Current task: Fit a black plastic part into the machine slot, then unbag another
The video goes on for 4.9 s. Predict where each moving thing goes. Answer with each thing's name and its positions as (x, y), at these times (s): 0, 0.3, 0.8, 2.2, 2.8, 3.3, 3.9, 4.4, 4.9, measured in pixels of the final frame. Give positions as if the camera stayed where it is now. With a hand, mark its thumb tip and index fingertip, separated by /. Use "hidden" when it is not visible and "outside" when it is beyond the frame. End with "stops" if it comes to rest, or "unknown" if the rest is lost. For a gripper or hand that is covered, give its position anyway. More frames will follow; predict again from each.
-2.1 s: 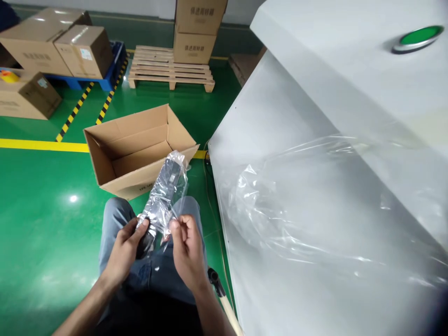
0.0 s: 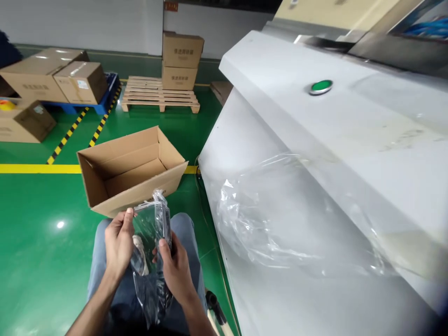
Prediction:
black plastic part: (163, 245) (165, 263) (164, 257) (179, 247) (178, 247) (174, 247) (165, 253) (171, 265) (165, 254)
small clear plastic bag: (150, 250) (152, 258) (149, 253) (163, 243) (161, 239) (157, 237) (147, 246) (146, 245) (140, 241)
right hand: (161, 237)/(155, 234) (169, 237)/(156, 244) (161, 243)/(155, 239) (183, 226)/(167, 231) (188, 221)/(168, 229) (162, 239)/(172, 229) (154, 251)/(167, 232) (169, 254)/(163, 242) (163, 246)/(155, 243)

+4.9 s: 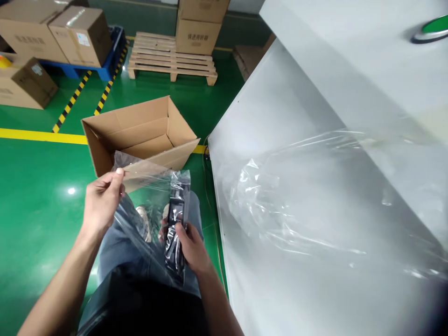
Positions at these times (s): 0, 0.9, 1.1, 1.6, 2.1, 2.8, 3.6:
black plastic part: (176, 229) (195, 215) (193, 217) (191, 216) (184, 210) (178, 216) (172, 222)
small clear plastic bag: (153, 215) (171, 201) (170, 197) (168, 203) (164, 192) (165, 194) (154, 203)
left hand: (125, 168)/(123, 187) (148, 211)/(140, 223) (143, 211)/(136, 222) (135, 210)/(128, 219) (128, 216)/(142, 217) (163, 230)/(165, 225) (162, 232)/(156, 227)
right hand: (175, 222)/(166, 218) (199, 199)/(186, 195) (201, 202)/(188, 192) (203, 206)/(184, 201) (201, 204)/(187, 192) (190, 209)/(179, 194) (193, 200)/(203, 191)

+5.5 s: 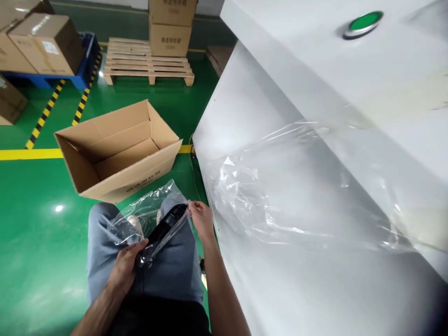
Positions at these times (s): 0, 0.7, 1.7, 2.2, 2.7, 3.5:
black plastic part: (162, 233) (159, 239) (160, 237) (158, 241) (150, 227) (133, 202)
small clear plastic bag: (148, 222) (151, 230) (148, 217) (151, 220) (155, 216) (126, 197)
left hand: (150, 238)/(148, 247) (146, 236)/(144, 244) (146, 243)/(145, 247) (142, 244)/(141, 245) unknown
right hand: (189, 198)/(188, 206) (193, 207)/(193, 208) (187, 205)/(191, 196) (193, 210)/(195, 204) (204, 206)/(206, 202) (147, 229)/(149, 218)

